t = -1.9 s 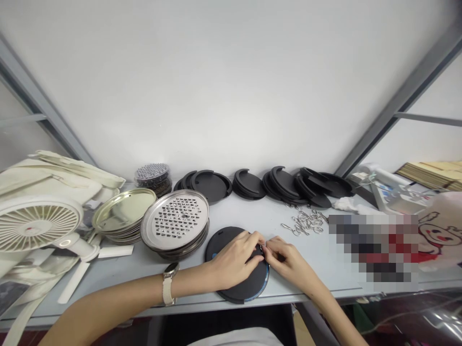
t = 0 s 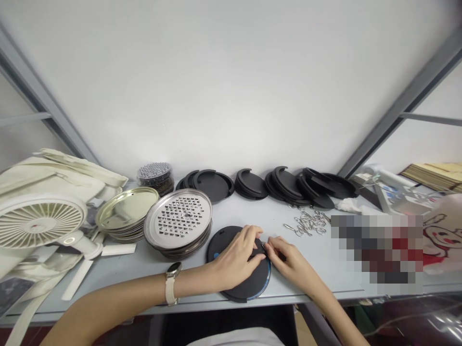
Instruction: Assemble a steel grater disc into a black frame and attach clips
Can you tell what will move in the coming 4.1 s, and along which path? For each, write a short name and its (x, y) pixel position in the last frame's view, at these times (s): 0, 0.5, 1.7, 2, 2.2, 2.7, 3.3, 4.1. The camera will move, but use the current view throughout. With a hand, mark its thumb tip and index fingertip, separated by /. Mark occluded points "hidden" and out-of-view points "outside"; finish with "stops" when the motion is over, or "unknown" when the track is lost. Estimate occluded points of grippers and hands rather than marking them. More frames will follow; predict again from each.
left hand: (261, 256)/(265, 238) (262, 257)/(268, 239) (261, 257)/(269, 246) (261, 258)/(270, 246) (261, 258)/(270, 247) (261, 256)/(267, 243) (264, 260)/(269, 248) (264, 260)/(271, 247)

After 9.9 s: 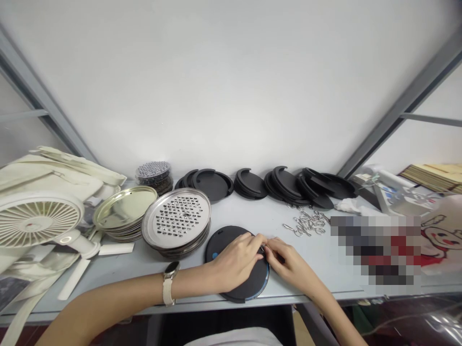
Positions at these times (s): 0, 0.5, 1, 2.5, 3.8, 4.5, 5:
left hand: (259, 254)/(268, 251) (259, 255)/(269, 251) (255, 250)/(266, 247) (258, 255)/(269, 235) (258, 257)/(267, 239) (258, 256)/(272, 246) (257, 254)/(272, 248)

